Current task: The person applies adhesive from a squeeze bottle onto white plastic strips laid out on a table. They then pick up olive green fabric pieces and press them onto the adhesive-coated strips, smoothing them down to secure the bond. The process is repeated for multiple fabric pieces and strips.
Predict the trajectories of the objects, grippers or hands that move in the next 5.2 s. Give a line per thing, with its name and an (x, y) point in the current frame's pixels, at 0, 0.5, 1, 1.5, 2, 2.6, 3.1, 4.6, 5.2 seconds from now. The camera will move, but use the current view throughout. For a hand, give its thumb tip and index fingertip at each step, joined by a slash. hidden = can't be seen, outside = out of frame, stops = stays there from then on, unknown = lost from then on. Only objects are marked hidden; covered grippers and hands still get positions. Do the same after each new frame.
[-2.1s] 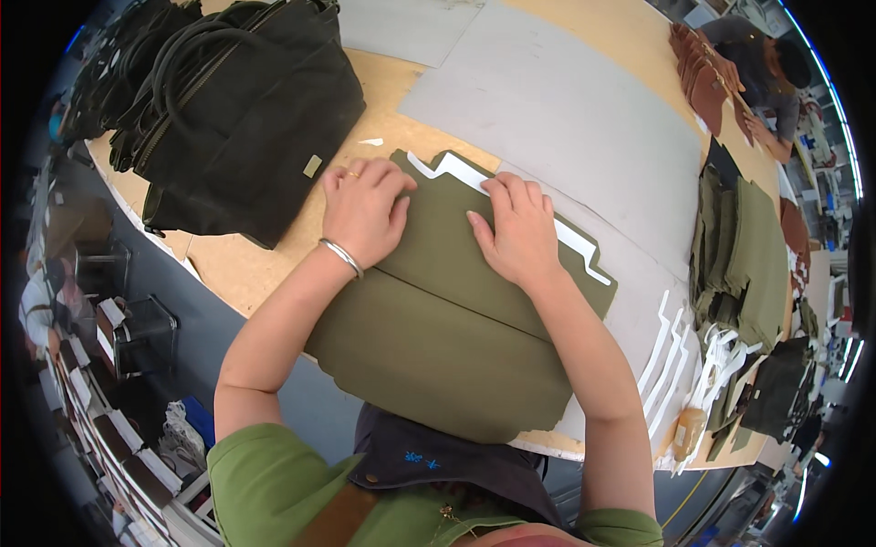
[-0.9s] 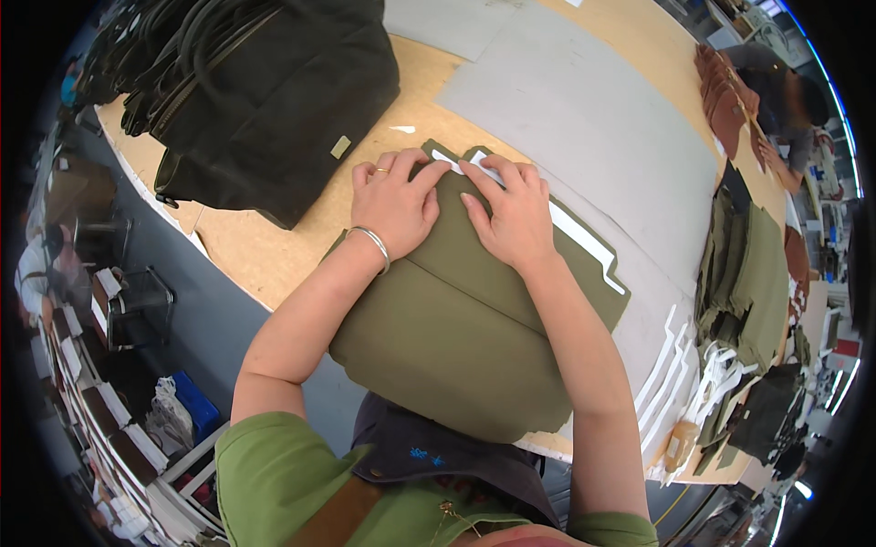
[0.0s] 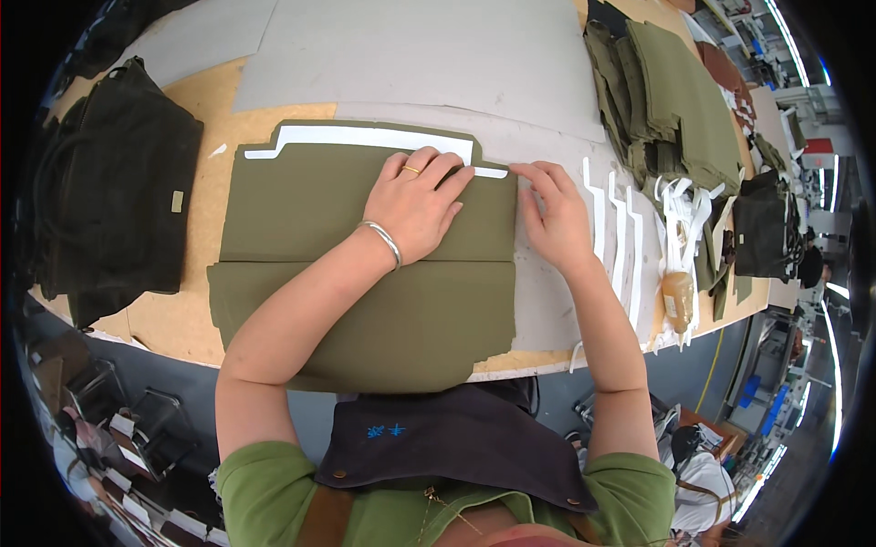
olive green fabric panel: (363, 198) (385, 198) (378, 188) (347, 222) (373, 200) (409, 341) (366, 323) stops
white stepped plastic strip: (376, 137) (402, 139) (378, 134) (347, 203) (481, 167) hidden hidden hidden hidden
white stepped plastic strip: (600, 226) (600, 226) (600, 226) (600, 226) (600, 226) (600, 226) (586, 236) (374, 153) (392, 142)
left hand: (451, 204)/(468, 173) (393, 193)/(388, 134) (248, 202)/(243, 199) (204, 307)/(191, 297) (345, 202)/(342, 168) (466, 320)/(484, 302) (578, 288)/(580, 287) (300, 160)/(286, 165) (318, 135)/(310, 135)
right hand: (526, 195)/(515, 174) (443, 208)/(455, 149) (524, 181)/(532, 148) (458, 246)/(439, 230) (506, 327)/(495, 316) (483, 401)/(480, 382) (647, 331)/(656, 317) (453, 169)/(462, 167) (458, 153)/(473, 147)

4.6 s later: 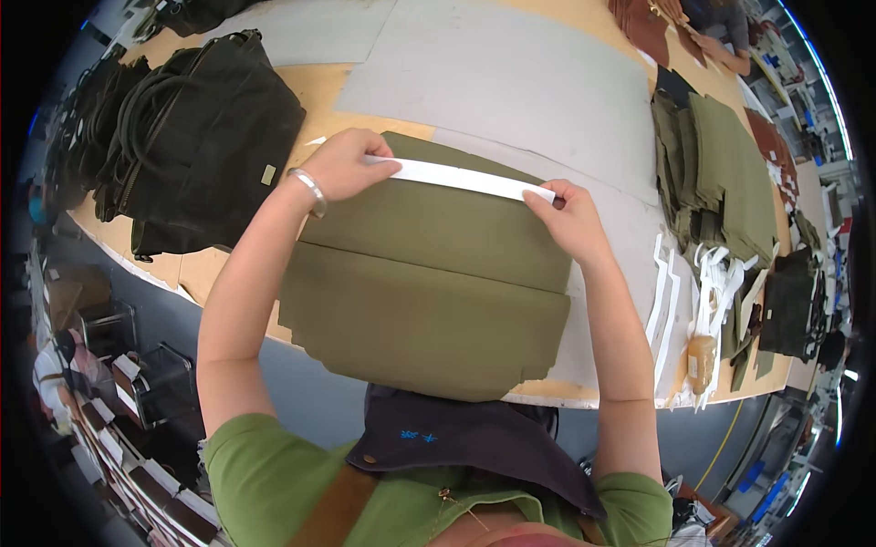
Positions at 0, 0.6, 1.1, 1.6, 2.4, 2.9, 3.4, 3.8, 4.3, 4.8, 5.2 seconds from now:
olive green fabric panel: (441, 219) (441, 219) (441, 219) (441, 219) (441, 219) (428, 215) (412, 221) (409, 219) (427, 236) (424, 233) (419, 234)
white stepped plastic strip: (458, 178) (471, 170) (473, 170) (477, 171) (475, 172) (435, 156) (489, 174) (483, 173) (466, 166) stops
left hand: (394, 168)/(379, 169) (409, 151)/(401, 149) (409, 152)/(396, 149) (407, 152)/(396, 149) (410, 152)/(391, 147) (392, 144)/(376, 119) (338, 169)/(344, 136) (331, 178)/(348, 148) (337, 197)/(348, 180) (340, 194)/(349, 174) (343, 196)/(352, 169)
right hand: (524, 206)/(531, 207) (529, 193)/(542, 191) (527, 195)/(539, 193) (551, 193)/(556, 195) (547, 201)/(552, 203) (437, 205)/(453, 154) (408, 169)/(409, 141) (411, 173)/(409, 149) (386, 178)/(381, 153) (381, 170)/(372, 154) (392, 166)/(384, 147)

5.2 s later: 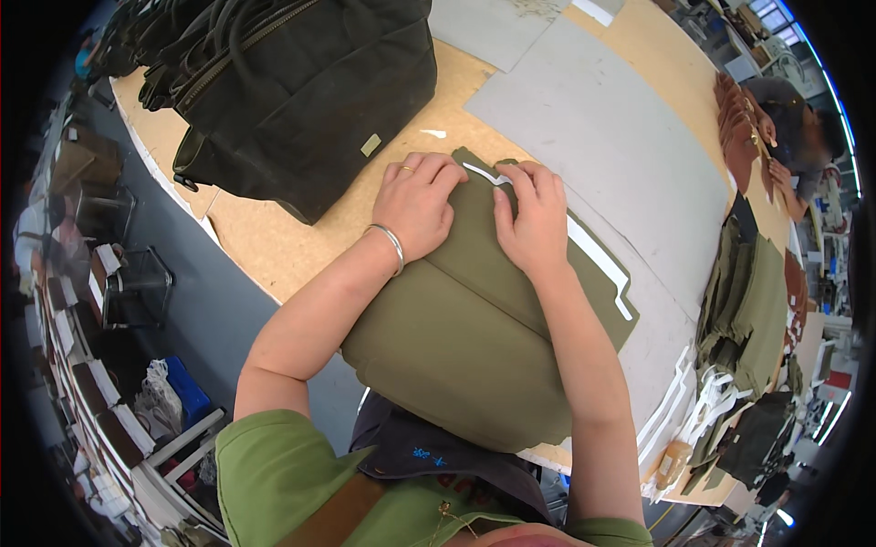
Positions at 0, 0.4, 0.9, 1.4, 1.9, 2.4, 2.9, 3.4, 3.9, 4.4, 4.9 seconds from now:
olive green fabric panel: (504, 276) (503, 279) (507, 283) (537, 262) (545, 267) stops
white stepped plastic strip: (575, 231) (572, 229) (582, 238) (562, 219) (567, 227) (566, 225) (565, 225) (564, 223) stops
left hand: (436, 200)/(459, 178) (435, 197)/(459, 172) (434, 198)/(468, 168) (582, 286)/(612, 286) (574, 294)/(606, 295) (570, 297)/(608, 300) (571, 297)/(607, 297) (571, 299)/(606, 303) (571, 301)/(604, 312) (569, 303)/(607, 315) (571, 301)/(608, 299)
right hand: (500, 194)/(501, 172) (494, 206)/(493, 185) (507, 214)/(508, 185) (650, 336)/(652, 322) (621, 338)/(621, 324) (616, 333)/(620, 317) (620, 330)/(625, 313) (623, 322)/(629, 312) (620, 298)/(624, 302) (620, 307)/(622, 309) (621, 308)/(622, 316)

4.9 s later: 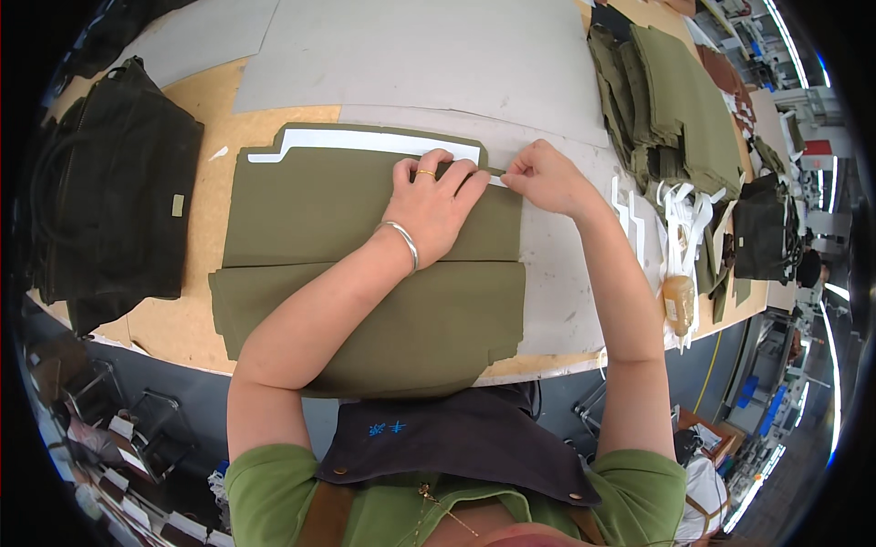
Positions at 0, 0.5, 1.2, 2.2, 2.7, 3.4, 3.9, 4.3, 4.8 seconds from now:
olive green fabric panel: (370, 196) (369, 195) (383, 197) (381, 335) (379, 326) stops
white stepped plastic strip: (624, 223) (624, 223) (624, 223) (624, 223) (630, 274) (635, 279) (642, 354) (640, 290) (384, 181)
left hand: (443, 205)/(482, 180) (439, 206)/(484, 185) (330, 191)/(315, 135) (238, 290)/(235, 277) (587, 302)/(587, 301) (601, 309)/(597, 309) (609, 325)/(652, 303) (564, 245)/(598, 246) (309, 180)/(295, 180)
right hand: (506, 180)/(516, 186) (518, 175)/(521, 173) (461, 196)/(479, 142) (467, 379)/(458, 380) (619, 368)/(627, 361) (652, 328)/(659, 315) (633, 281)/(653, 262) (627, 260)/(647, 230) (465, 185)/(471, 187)

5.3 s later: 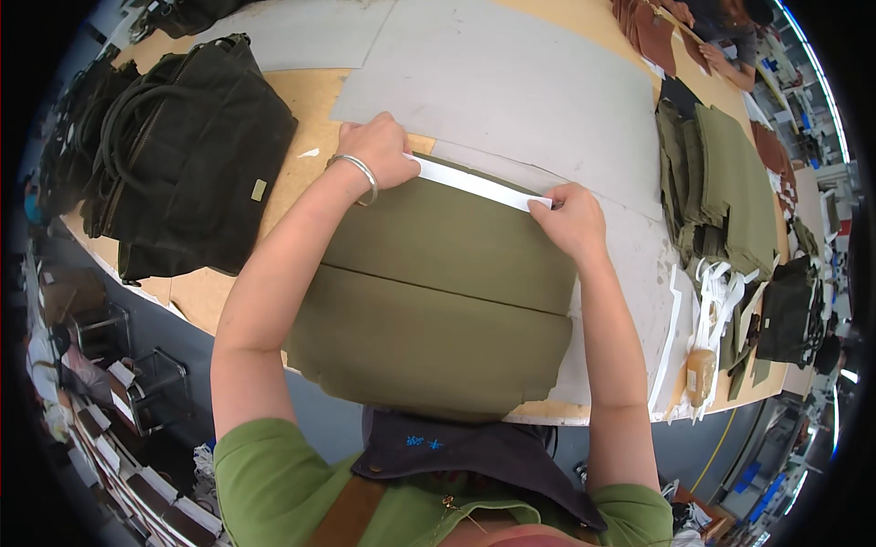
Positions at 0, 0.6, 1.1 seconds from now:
right hand: (537, 206)/(546, 213) (537, 207)/(545, 212) (570, 204)/(571, 200)

